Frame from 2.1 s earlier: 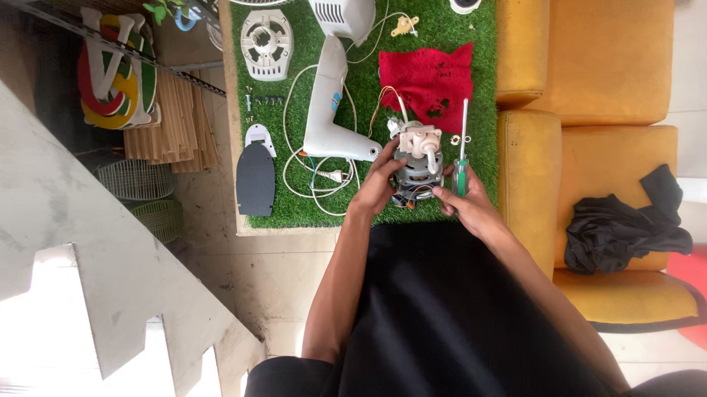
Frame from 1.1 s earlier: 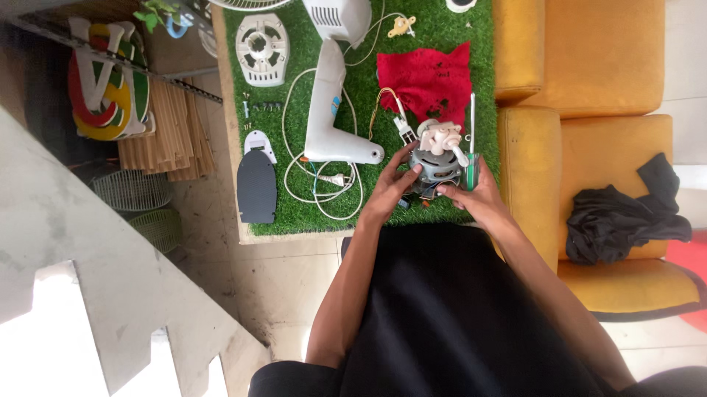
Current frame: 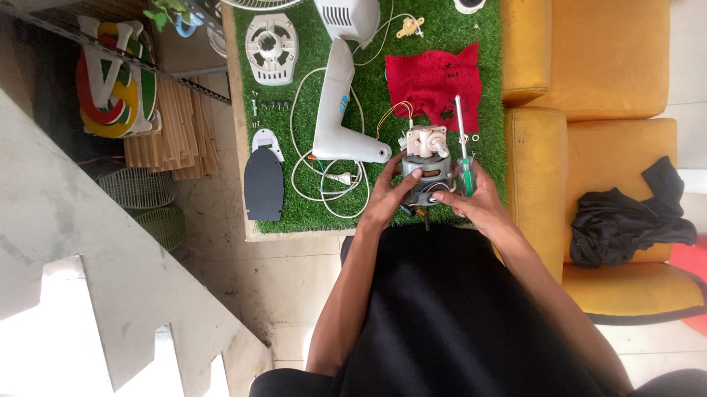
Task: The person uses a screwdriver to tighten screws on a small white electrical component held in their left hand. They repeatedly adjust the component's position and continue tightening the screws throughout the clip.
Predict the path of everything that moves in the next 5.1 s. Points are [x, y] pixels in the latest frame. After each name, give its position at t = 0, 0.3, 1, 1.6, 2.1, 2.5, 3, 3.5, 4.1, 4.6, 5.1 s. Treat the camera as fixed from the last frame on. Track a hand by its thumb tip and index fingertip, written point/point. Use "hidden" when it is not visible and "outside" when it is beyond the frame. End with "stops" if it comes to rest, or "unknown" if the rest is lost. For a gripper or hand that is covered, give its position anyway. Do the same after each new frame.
fan motor with white gearbox: [425, 169] [420, 170] [408, 171] [402, 173] [430, 173] [433, 176] [438, 182] [435, 182] [439, 181] stops
green-handled screwdriver: [464, 151] [466, 155] [445, 163] [438, 164] [488, 134] [503, 137] [518, 141] stops
left hand: [418, 172]/[406, 152] [404, 173]/[398, 153] [400, 170]/[383, 149] [396, 160]/[387, 137] [418, 162]/[419, 139] [422, 161]/[426, 149] [398, 191]/[403, 171] [394, 208]/[391, 197] [395, 196]/[399, 183] [414, 186]/[406, 157] [433, 176]/[432, 155]
right hand: [436, 194]/[448, 171] [439, 197]/[452, 180] [416, 206]/[430, 177] [414, 201]/[427, 177] [452, 166]/[468, 155] [464, 165]/[478, 154] [477, 164]/[491, 156] stops

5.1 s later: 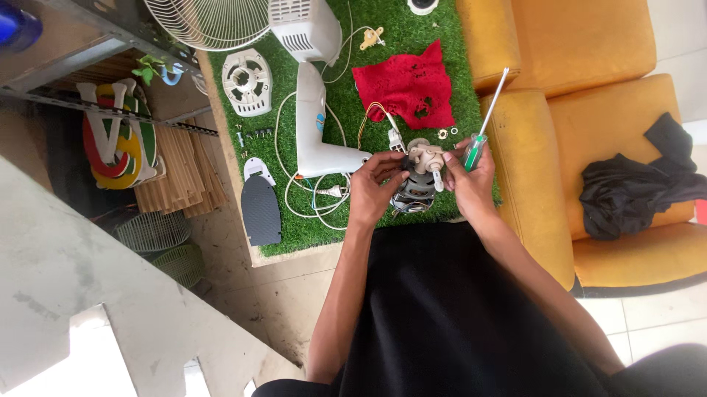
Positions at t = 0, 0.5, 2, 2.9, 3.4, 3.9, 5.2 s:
fan motor with white gearbox: [419, 174] [419, 174] [401, 167] [397, 159] [397, 167] [391, 176] [395, 178]
green-handled screwdriver: [484, 127] [483, 127] [488, 56] outside [457, 144] [401, 150] [413, 140]
left hand: [406, 174]/[402, 154] [406, 172]/[402, 160] [392, 175]/[390, 154] [391, 173]/[388, 151] [391, 176]/[388, 152] [393, 178]/[389, 156] [393, 182]/[391, 157]
right hand: [447, 155]/[460, 146] [444, 155]/[458, 147] [461, 87]/[471, 84] [442, 23]/[445, 18] [434, 177]/[436, 168] [403, 177]/[410, 170] [401, 178]/[411, 168]

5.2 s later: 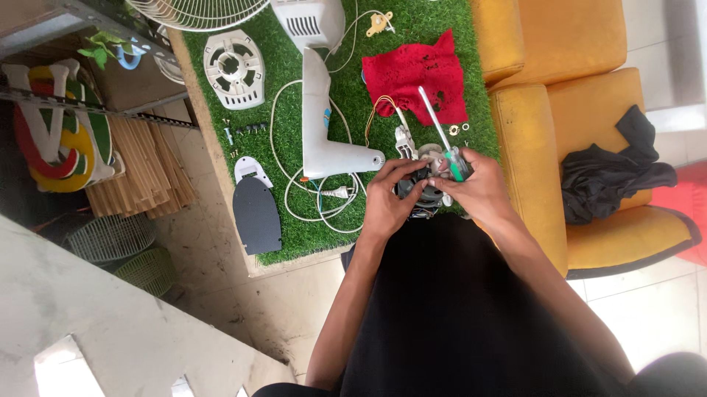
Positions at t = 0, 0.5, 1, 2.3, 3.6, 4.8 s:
green-handled screwdriver: [444, 140] [441, 143] [443, 142] [488, 186] [424, 177] [539, 130]
right hand: [431, 180]/[442, 170] [428, 179]/[445, 168] [429, 177]/[444, 168] [487, 211]/[476, 201] [428, 194]/[435, 171] [507, 153]/[523, 153]

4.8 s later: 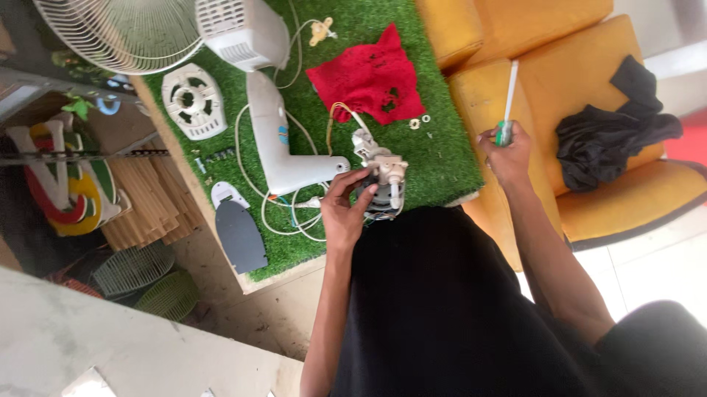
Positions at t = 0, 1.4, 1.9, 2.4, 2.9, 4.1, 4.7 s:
fan motor with white gearbox: [383, 182] [397, 163] [392, 173] [381, 178] [387, 176] [384, 185] [380, 183]
green-handled screwdriver: [508, 108] [495, 43] [504, 72] [537, 87] [542, 77] [491, 188] [450, 167]
left hand: [375, 189]/[367, 171] [391, 172]/[380, 161] [386, 181]/[374, 171] [371, 183]/[361, 174] [378, 181]/[366, 169] [376, 185]/[367, 175] [371, 183]/[362, 174]
right hand: [480, 137]/[495, 135] [474, 70]/[496, 65] [495, 90]/[509, 88] [533, 107]/[535, 95] [537, 100]/[541, 92] [485, 210]/[486, 203] [446, 186]/[451, 181]

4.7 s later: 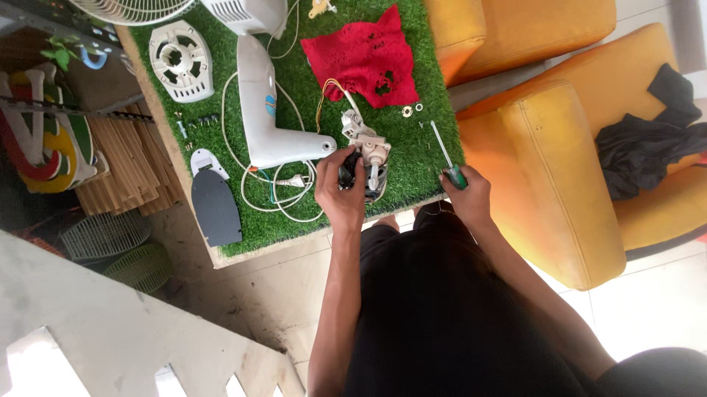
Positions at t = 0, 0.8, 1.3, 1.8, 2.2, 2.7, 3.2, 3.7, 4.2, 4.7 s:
green-handled screwdriver: [447, 158] [445, 157] [465, 161] [408, 151] [378, 136] [367, 139] [374, 134] [370, 135] [370, 135] [401, 163]
right hand: [441, 178]/[447, 174] [440, 177]/[450, 174] [439, 180]/[442, 176] [390, 179]/[391, 173] [378, 170]/[378, 160] [371, 168]/[372, 156] [367, 164]/[376, 151] [367, 163]/[379, 147] [363, 162]/[381, 149] [410, 190]/[409, 173]

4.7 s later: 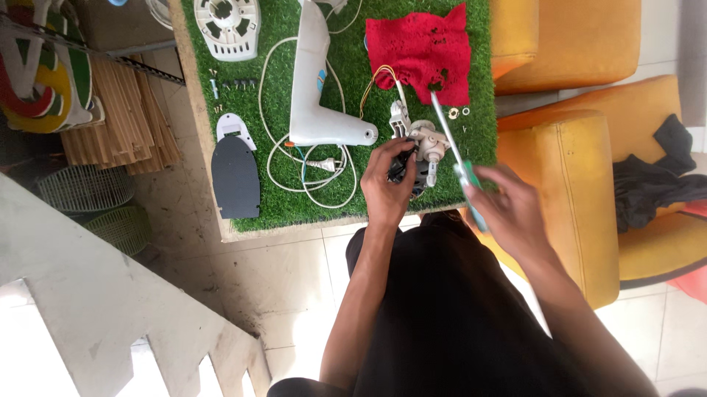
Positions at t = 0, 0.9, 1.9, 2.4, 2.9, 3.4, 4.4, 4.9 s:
green-handled screwdriver: [460, 163] [456, 210] [461, 210] [463, 210] [458, 214] [446, 220] [435, 226] [435, 226]
left hand: [412, 160]/[407, 145] [415, 162]/[412, 148] [420, 164]/[415, 149] [420, 164]/[418, 148] [422, 166]/[417, 148] [424, 168]/[424, 151] [425, 194]/[428, 150] [426, 194]/[419, 148]
right hand: [466, 192]/[464, 175] [469, 230]/[463, 220] [476, 227]/[466, 224] [477, 226]/[468, 221] [472, 230]/[461, 227] [452, 235]/[430, 230] [445, 225]/[413, 234] [439, 236]/[423, 238]

